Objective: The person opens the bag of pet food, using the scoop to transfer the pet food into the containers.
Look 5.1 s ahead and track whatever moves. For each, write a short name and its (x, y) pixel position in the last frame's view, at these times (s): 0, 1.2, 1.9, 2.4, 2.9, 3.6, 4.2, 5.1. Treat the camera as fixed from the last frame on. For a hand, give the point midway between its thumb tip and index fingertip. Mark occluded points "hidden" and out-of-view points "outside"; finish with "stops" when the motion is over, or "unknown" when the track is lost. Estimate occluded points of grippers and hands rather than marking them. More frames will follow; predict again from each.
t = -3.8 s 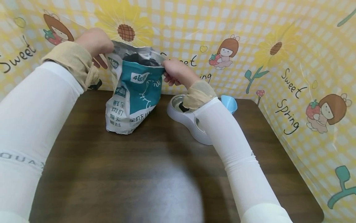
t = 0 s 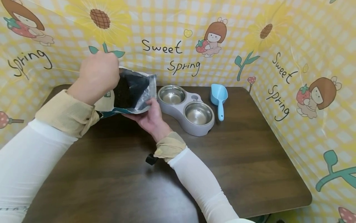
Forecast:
light blue plastic scoop: (219, 98) (219, 98) (219, 98) (219, 98) (219, 98) (219, 98) (217, 97) (217, 74)
left hand: (110, 73) (113, 73) (115, 72) (105, 71) (98, 68) stops
right hand: (136, 97) (144, 100) (148, 111) (143, 103) (147, 102) unknown

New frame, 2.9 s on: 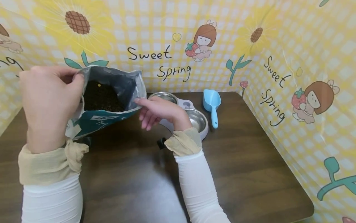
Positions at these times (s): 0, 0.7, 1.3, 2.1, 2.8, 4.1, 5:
teal and white pet food bag: (103, 107) (100, 105) (99, 105) (99, 105) (100, 106) (94, 109) (94, 109)
light blue plastic scoop: (212, 103) (212, 103) (210, 102) (209, 78) (186, 76) (119, 94) (116, 98)
left hand: (74, 73) (74, 70) (73, 70) (75, 71) (78, 72) (83, 74) (85, 74)

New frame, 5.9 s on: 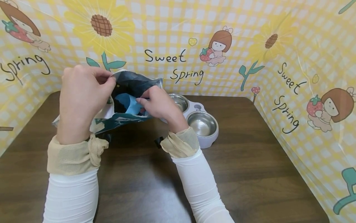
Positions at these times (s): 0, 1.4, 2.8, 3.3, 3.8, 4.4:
light blue plastic scoop: (128, 104) (125, 101) (137, 98) (139, 95) (146, 93) (164, 95)
right hand: (133, 104) (136, 103) (162, 101) (167, 100) (173, 99) (190, 100)

